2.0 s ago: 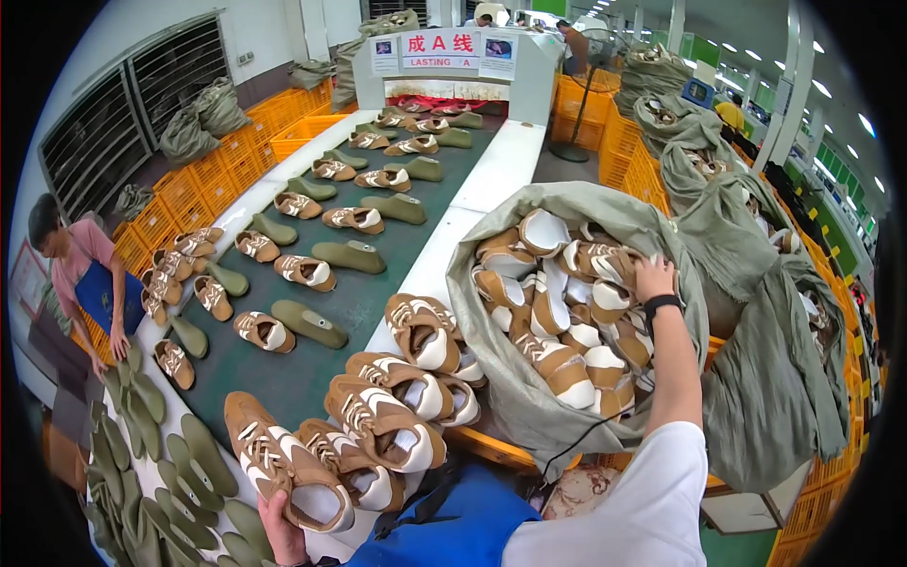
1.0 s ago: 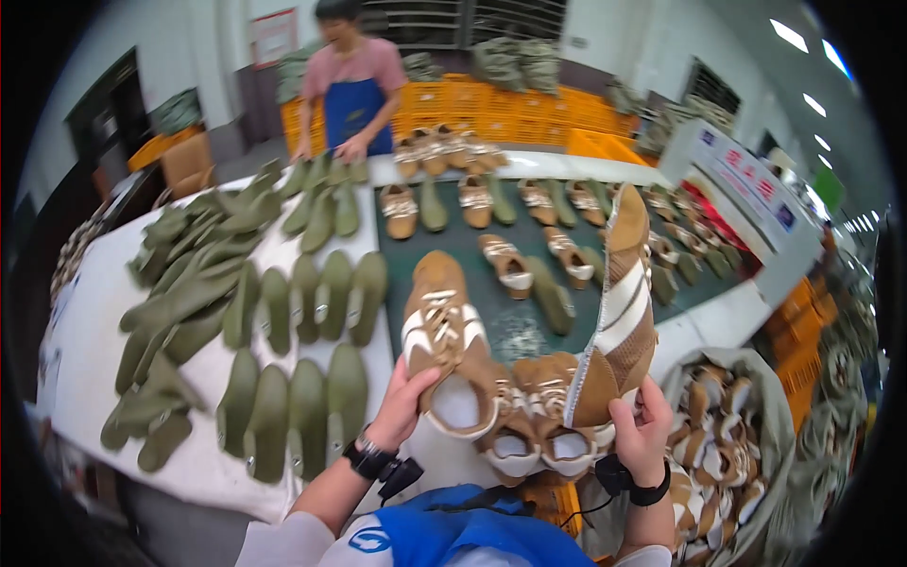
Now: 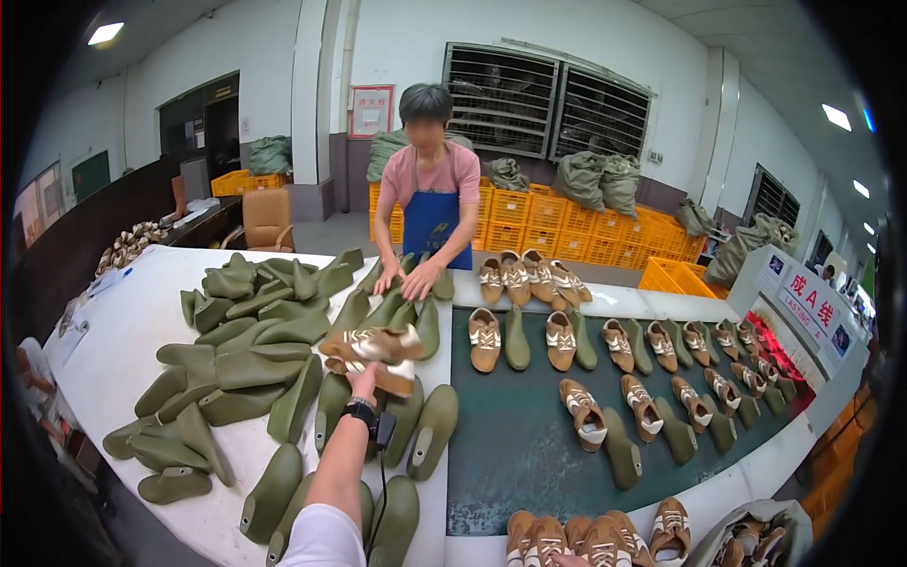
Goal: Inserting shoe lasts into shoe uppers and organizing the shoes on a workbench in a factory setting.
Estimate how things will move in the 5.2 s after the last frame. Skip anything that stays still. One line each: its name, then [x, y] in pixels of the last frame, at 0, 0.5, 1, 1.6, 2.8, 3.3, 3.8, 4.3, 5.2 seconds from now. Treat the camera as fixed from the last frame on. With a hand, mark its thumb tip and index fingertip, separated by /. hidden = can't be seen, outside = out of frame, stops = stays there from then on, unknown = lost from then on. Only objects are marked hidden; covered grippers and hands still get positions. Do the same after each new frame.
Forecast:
brown and white shoe upper: [368, 371] [423, 401] [423, 401] hidden hidden hidden hidden hidden hidden
brown and white shoe upper: [371, 344] [397, 357] [397, 357] [397, 357] hidden hidden hidden hidden hidden
green shoe last: [394, 522] [394, 522] [394, 522] [394, 522] [394, 522] [479, 516] [555, 445] [585, 460] [585, 460]
brown and white shoe upper: [609, 546] [609, 546] [609, 546] [609, 546] [609, 546] [609, 546] [609, 546] [607, 566] [637, 482]
left hand: [375, 359]/[358, 360] [548, 544]/[558, 523] [610, 562]/[617, 557] [593, 562]/[604, 557] [398, 557]/[382, 528] [446, 540]/[455, 512] [561, 463]/[554, 437] [517, 530]/[524, 517] outside/[499, 563]
right hand: outside/[559, 557] [694, 408]/[682, 400] [670, 465]/[664, 453] [602, 496]/[608, 488] outside/[546, 557] outside outside outside [703, 496]/[679, 489]

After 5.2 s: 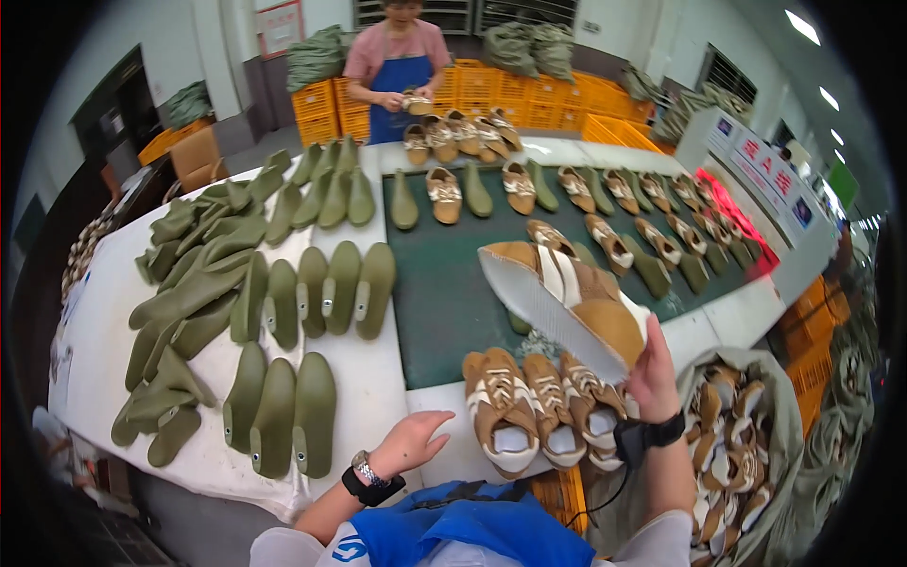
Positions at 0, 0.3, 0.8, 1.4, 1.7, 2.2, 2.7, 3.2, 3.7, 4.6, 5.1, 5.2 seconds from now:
green shoe last: [520, 298] [520, 298] [510, 284] [521, 301] [544, 293] stops
brown and white shoe upper: [567, 305] [466, 237] [484, 254] stops
green shoe last: [313, 414] [313, 414] [311, 413] [313, 413] [387, 394] [439, 318] [464, 309] stops
brown and white shoe upper: [505, 410] [505, 410] [505, 410] [505, 410] [505, 410] [505, 410] [497, 394] [495, 386] [492, 405] [422, 321] [421, 264] [421, 264]
left hand: [445, 437]/[450, 416] [372, 450]/[367, 433] [315, 455]/[289, 434] [313, 450]/[290, 425] [373, 430]/[359, 396] [452, 336]/[427, 311] [436, 395]/[435, 378] [469, 430]/[465, 397] [425, 348]/[437, 348] [424, 345]/[417, 333] [430, 353]/[417, 338] [426, 377]/[415, 360]
right hand: [644, 317]/[615, 310] [484, 271]/[488, 261] [514, 292]/[518, 271] [532, 313]/[535, 288] [592, 339]/[591, 316] [569, 523]/[575, 506] [499, 458]/[502, 438] [509, 446]/[515, 436] [583, 423]/[546, 414] [504, 446]/[508, 418] [685, 527]/[690, 515] unknown

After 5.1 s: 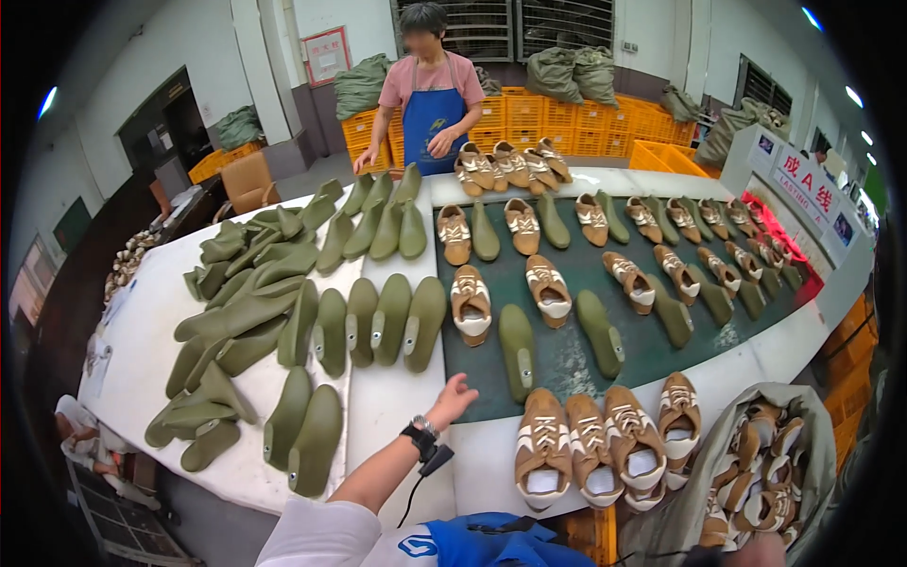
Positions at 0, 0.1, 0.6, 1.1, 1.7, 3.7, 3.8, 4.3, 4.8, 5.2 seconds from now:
brown and white shoe upper: hidden hidden hidden hidden hidden [659, 422] [620, 444] [596, 454] stops
brown and white shoe upper: hidden hidden hidden hidden hidden [754, 465] [750, 470] [786, 460] [687, 465] [587, 477]
left hand: [473, 392]/[460, 377] [468, 416]/[458, 399] [520, 455]/[515, 431] [536, 464]/[530, 439] [513, 465]/[510, 438] [630, 460]/[638, 440] [614, 455]/[611, 457] [578, 471]/[559, 471] [627, 438]/[638, 430] [583, 428]/[582, 410]

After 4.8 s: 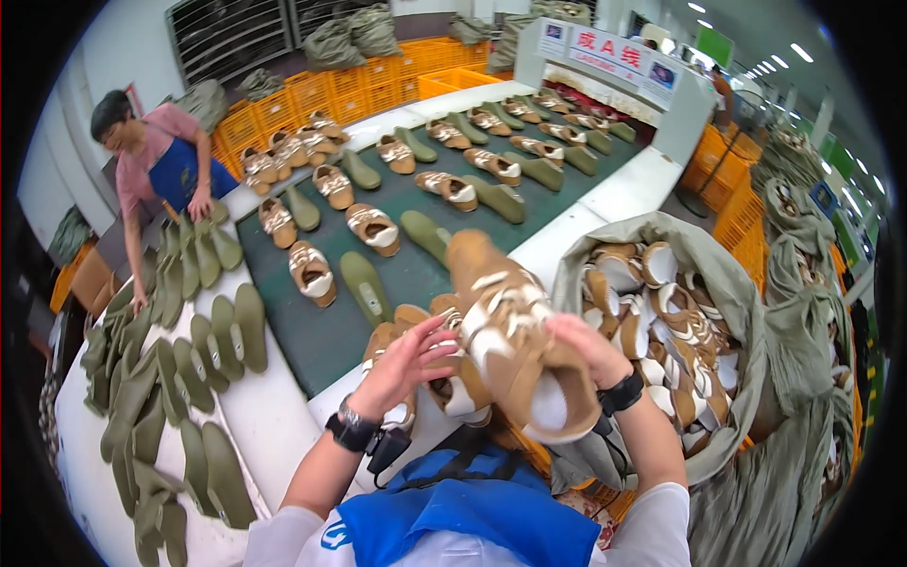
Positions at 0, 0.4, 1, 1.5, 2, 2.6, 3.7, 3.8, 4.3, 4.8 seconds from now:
brown and white shoe upper: [519, 337] [427, 388] [274, 313] [199, 264] stops
brown and white shoe upper: hidden hidden hidden hidden hidden [692, 229] [208, 282] stops
left hand: [419, 335]/[442, 324] [385, 343]/[384, 328] [257, 332]/[270, 323] [339, 350]/[347, 345] [423, 374]/[428, 362] [426, 378]/[425, 353] [272, 336]/[254, 328] [273, 338]/[258, 328] [235, 282]/[231, 264] [433, 322]/[438, 304]
right hand: [550, 322]/[530, 325] [467, 422]/[445, 371] [407, 370]/[401, 333] [518, 346]/[515, 328] [652, 327]/[662, 311] [743, 233]/[736, 246] [507, 328]/[502, 325] [504, 330]/[500, 327] [409, 367]/[392, 346] [499, 382]/[483, 344]

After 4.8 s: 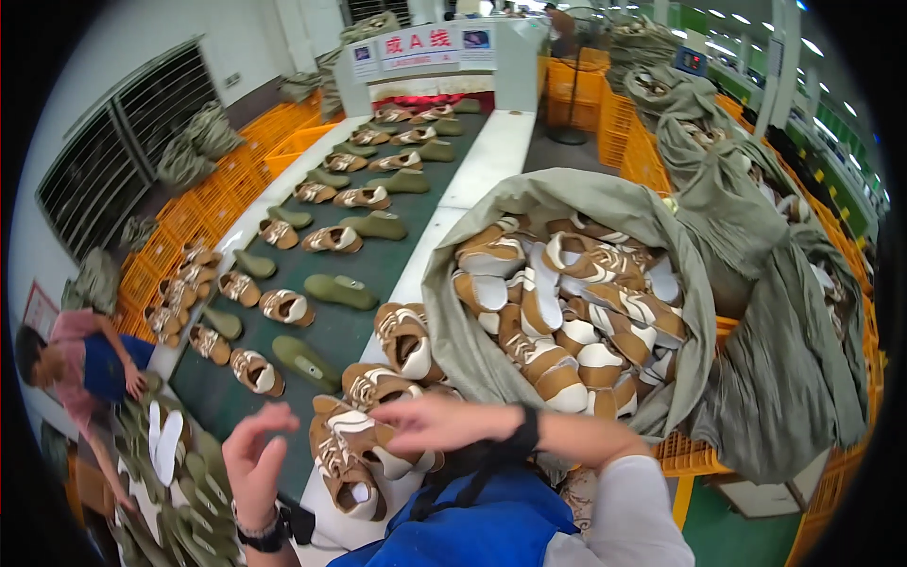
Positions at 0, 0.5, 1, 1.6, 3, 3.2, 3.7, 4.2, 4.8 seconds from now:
brown and white shoe upper: [492, 251] [491, 248] [500, 234] [399, 359] [273, 461] [269, 475] [268, 480] [250, 532] [171, 484]
brown and white shoe upper: hidden hidden hidden hidden [374, 404] [397, 399] stops
brown and white shoe upper: hidden hidden hidden hidden [466, 302] [454, 297] [471, 271] [362, 445] [348, 473]
left hand: [284, 443]/[283, 425] [398, 435]/[405, 422] [398, 440]/[403, 427] [398, 467]/[375, 433] [280, 501]/[265, 484] [277, 510]/[263, 496] [266, 512]/[256, 499] [261, 556]/[243, 546] [176, 477]/[168, 478]
right hand: [393, 453]/[369, 420] [487, 266]/[490, 258] [506, 220]/[513, 213] [455, 266]/[449, 284] [428, 434]/[394, 417] [444, 305]/[440, 283] [519, 175]/[498, 178] [333, 416]/[315, 403] [350, 439]/[333, 432]

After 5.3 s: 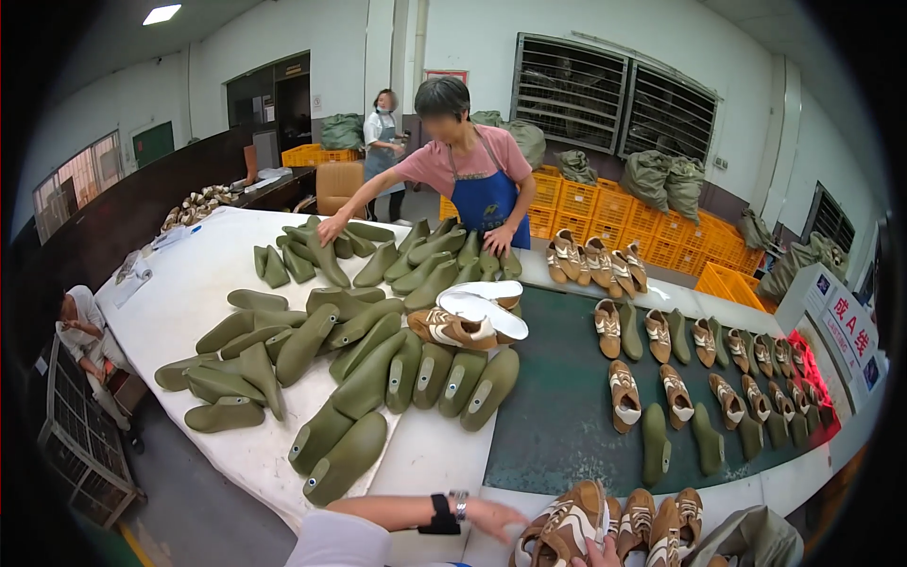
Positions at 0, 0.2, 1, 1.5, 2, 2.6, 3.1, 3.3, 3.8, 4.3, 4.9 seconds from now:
brown and white shoe upper: [572, 527] [569, 536] [564, 530] [566, 528] [572, 529] [657, 518] [651, 527] [647, 522] [629, 492] [630, 497] [641, 501]
green shoe last: [346, 458] [346, 458] [354, 463] [449, 489] [456, 491] [514, 456] [573, 425] [572, 425] [640, 429] stops
left hand: [506, 543]/[530, 525] [490, 563]/[513, 544] [344, 478]/[339, 450] [432, 506]/[441, 480] [436, 506]/[440, 479] [502, 457]/[504, 434] [580, 435]/[571, 413] [576, 437]/[567, 414] [587, 528]/[596, 486] [586, 535]/[593, 485] [597, 507]/[606, 486]
right hand: [578, 562]/[591, 540] [573, 558]/[586, 542] outside/[553, 541] outside/[550, 544] outside/[549, 558] outside outside outside [586, 566]/[613, 548] [614, 535]/[642, 504] [633, 532]/[649, 513]

